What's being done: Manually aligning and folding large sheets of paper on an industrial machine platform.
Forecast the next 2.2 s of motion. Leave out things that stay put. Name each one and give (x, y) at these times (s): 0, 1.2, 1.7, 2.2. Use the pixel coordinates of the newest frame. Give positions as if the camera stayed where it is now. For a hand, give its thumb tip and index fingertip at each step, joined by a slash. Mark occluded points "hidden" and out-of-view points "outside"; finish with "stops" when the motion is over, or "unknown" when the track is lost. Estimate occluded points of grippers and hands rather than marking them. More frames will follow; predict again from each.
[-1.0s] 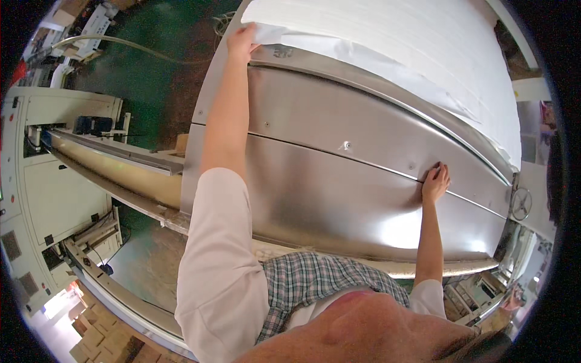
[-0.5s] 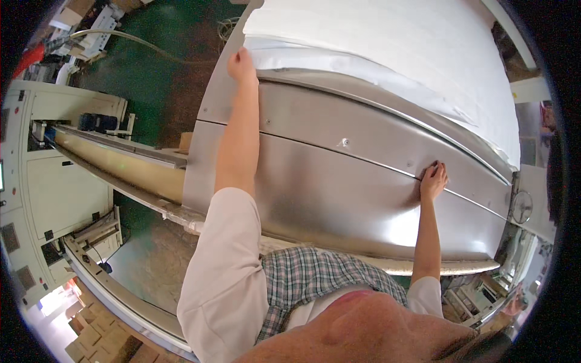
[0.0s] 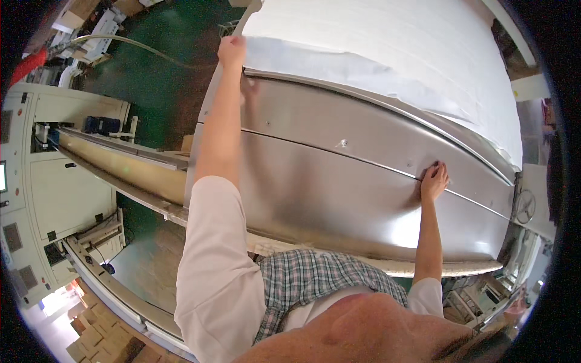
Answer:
thin white paper sheet: (358, 74) (371, 86) stops
long stack of folded white paper: hidden (350, 46) (374, 54) (377, 66)
left hand: (239, 36)/(232, 39) (244, 18)/(249, 21) (338, 64)/(335, 29) (329, 70)/(330, 41)
right hand: (432, 166)/(439, 160) (433, 168)/(438, 162) (434, 167)/(439, 161) (341, 46)/(341, 42)

